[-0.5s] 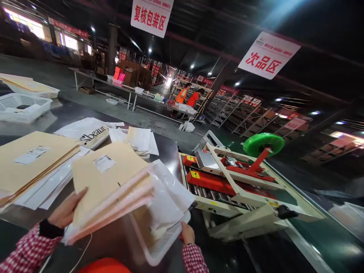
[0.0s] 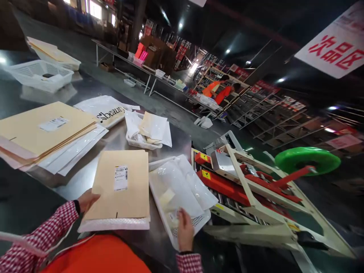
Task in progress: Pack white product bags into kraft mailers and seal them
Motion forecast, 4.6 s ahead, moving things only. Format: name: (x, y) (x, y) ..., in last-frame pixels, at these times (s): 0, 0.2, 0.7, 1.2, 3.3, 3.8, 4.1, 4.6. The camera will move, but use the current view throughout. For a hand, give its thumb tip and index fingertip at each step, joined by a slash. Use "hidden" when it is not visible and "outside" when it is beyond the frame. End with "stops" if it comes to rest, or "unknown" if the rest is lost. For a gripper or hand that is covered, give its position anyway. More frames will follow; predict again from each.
kraft mailer with shipping label: (119, 187) (105, 188) (111, 189) stops
white product bag: (181, 193) (181, 193) (181, 193) (181, 193) (183, 183) (157, 184) (155, 186) (154, 189)
right hand: (180, 215)/(179, 211) (133, 211)/(135, 204) (123, 218)/(128, 201) (123, 217)/(127, 202) (205, 193)/(201, 189) (194, 217)/(180, 197) (177, 224)/(174, 205) (176, 229)/(172, 208)

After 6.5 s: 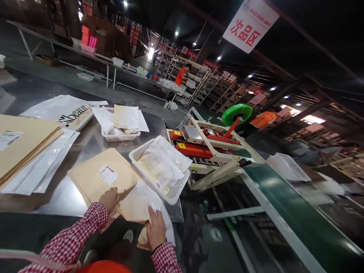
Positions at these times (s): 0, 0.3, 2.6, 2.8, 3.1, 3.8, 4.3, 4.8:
kraft mailer with shipping label: (104, 180) (106, 177) (163, 195) (151, 195) (148, 192) (161, 193) (165, 194) (169, 202)
left hand: (117, 195)/(116, 195) (117, 197)/(117, 198) (149, 205)/(151, 201) (132, 189)/(132, 178) (126, 190)/(126, 183) (156, 207)/(155, 193) (158, 204)/(156, 191) (160, 200)/(155, 188)
right hand: (152, 225)/(149, 207) (141, 227)/(137, 210) unknown

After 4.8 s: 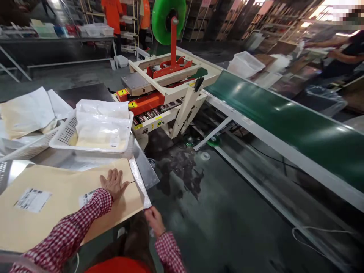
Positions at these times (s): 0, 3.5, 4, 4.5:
kraft mailer with shipping label: (31, 206) (31, 206) (31, 206) (48, 201)
white product bag: (102, 129) (100, 129) (140, 169) (140, 185)
left hand: (127, 181)/(120, 171) (125, 135)/(123, 136) unknown

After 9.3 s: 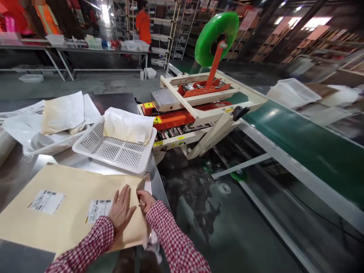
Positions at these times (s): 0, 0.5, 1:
adhesive backing strip: hidden (151, 203) (170, 211)
left hand: (134, 205)/(132, 189) (140, 203)/(139, 184) (138, 200)/(137, 183)

